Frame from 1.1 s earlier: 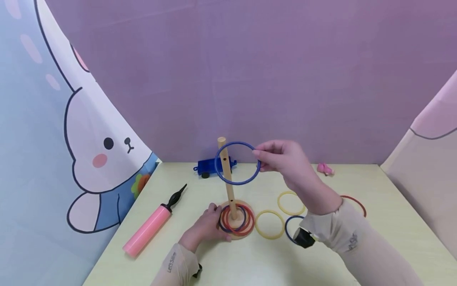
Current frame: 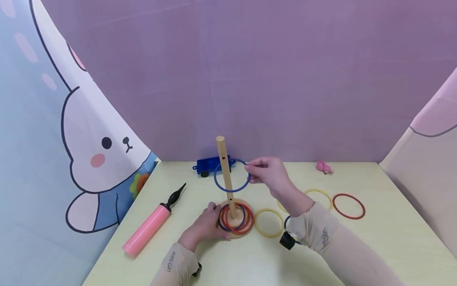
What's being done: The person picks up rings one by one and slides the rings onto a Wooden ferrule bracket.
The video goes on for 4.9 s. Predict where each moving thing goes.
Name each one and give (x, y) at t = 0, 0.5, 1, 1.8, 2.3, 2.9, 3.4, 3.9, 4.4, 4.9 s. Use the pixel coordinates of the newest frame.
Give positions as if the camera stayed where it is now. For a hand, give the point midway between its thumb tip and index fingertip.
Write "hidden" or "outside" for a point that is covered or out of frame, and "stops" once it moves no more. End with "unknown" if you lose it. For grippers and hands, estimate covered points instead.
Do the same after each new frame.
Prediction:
blue plastic ring: (232, 176) (236, 201) (237, 216) (238, 220) stops
blue plastic ring: (299, 230) (299, 230) (299, 230) (299, 230) (299, 230) (300, 229) (302, 233) (299, 233) (290, 226) (282, 219)
right hand: (245, 167) (247, 194) (249, 207) (285, 214) (304, 220) (314, 228) (314, 231) (309, 227) (299, 219) (292, 210)

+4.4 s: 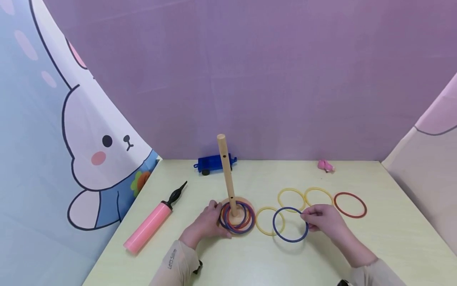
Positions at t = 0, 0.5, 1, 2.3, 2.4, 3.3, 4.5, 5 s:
blue plastic ring: (291, 225) (282, 218) (273, 207) (239, 180) (237, 176) (230, 151) (237, 215) (236, 214)
right hand: (300, 217) (293, 209) (285, 199) (254, 170) (251, 165) (244, 145) (251, 203) (277, 201)

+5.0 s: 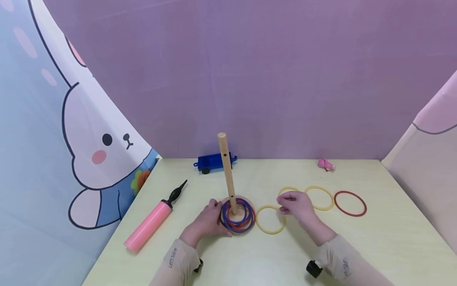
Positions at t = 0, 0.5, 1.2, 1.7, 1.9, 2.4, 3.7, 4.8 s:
red plastic ring: (350, 203) (350, 203) (350, 203) (350, 203) (350, 203) (350, 207) (305, 215) (257, 205)
right hand: (277, 200) (310, 195) (353, 206) (364, 206) (364, 209) (362, 213) (318, 212) (269, 197)

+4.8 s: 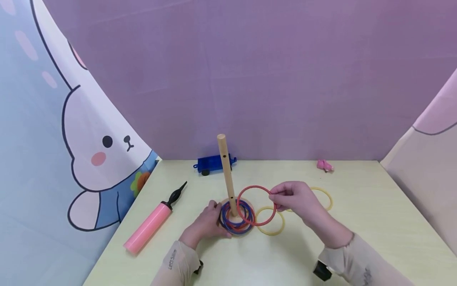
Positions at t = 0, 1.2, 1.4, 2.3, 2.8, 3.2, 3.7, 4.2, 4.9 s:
red plastic ring: (256, 206) (230, 152) (229, 149) (237, 183) (237, 204) (238, 210) stops
right hand: (269, 198) (246, 145) (245, 143) (250, 176) (248, 198) (248, 203) (259, 205) (275, 212) (280, 218)

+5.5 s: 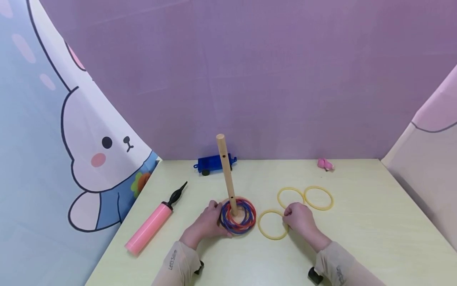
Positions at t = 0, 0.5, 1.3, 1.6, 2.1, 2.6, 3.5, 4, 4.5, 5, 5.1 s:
yellow plastic ring: (273, 225) (275, 225) (277, 209) (275, 203) (267, 197) (258, 190) (240, 168) (231, 156) (229, 147) (233, 154) (234, 157)
right hand: (285, 219) (286, 218) (288, 204) (287, 196) (281, 189) (272, 181) (257, 159) (248, 147) (245, 140) (249, 148) (250, 151)

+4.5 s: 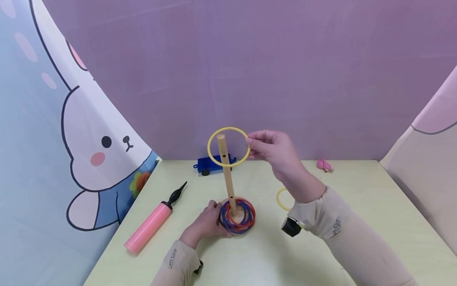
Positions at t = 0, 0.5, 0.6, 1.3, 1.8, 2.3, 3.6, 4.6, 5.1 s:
yellow plastic ring: (229, 147) (233, 154) (234, 157) (239, 174) (238, 194) (239, 212) stops
yellow plastic ring: (317, 198) (317, 198) (317, 198) (317, 198) (317, 198) (317, 198) (317, 198) (318, 199) (321, 210)
right hand: (245, 140) (249, 148) (250, 151) (253, 170) (251, 189) (251, 205) (314, 200) (332, 206) (334, 214)

